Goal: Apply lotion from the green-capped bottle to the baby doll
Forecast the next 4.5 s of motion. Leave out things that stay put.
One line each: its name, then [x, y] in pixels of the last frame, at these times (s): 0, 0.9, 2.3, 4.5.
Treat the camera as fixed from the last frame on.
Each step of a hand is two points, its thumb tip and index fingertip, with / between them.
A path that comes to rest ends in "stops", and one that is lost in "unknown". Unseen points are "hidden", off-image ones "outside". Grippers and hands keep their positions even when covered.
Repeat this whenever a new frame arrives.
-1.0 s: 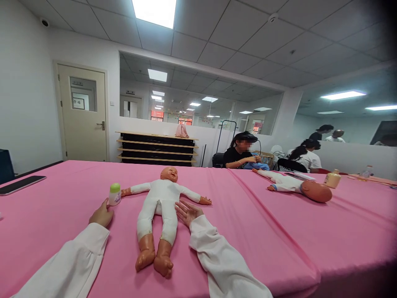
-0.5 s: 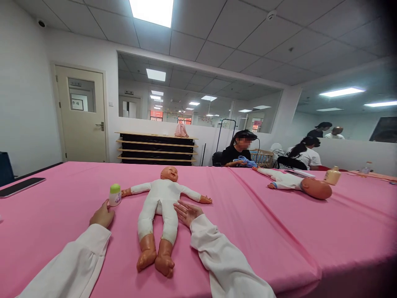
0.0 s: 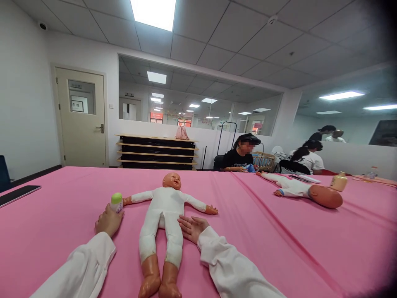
green-capped lotion bottle: [116, 204] [123, 206] hidden [125, 193]
left hand: [123, 208]/[110, 204] [128, 206]/[124, 206] unknown
right hand: [191, 216]/[180, 216] [188, 206]/[173, 215] [190, 200]/[178, 203] [195, 201]/[176, 201]

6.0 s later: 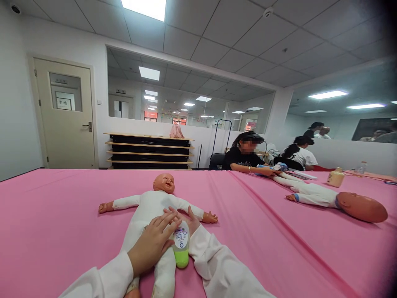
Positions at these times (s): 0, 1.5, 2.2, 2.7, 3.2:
green-capped lotion bottle: [181, 243] [111, 207] [129, 213] [119, 207] [123, 209]
left hand: [170, 237]/[182, 222] [120, 209]/[106, 206] [135, 216]/[126, 217] [127, 211]/[120, 210] [130, 213]/[123, 212]
right hand: [182, 204]/[163, 214] [180, 211]/[175, 211] [187, 209]/[181, 206] [186, 211]/[180, 206] unknown

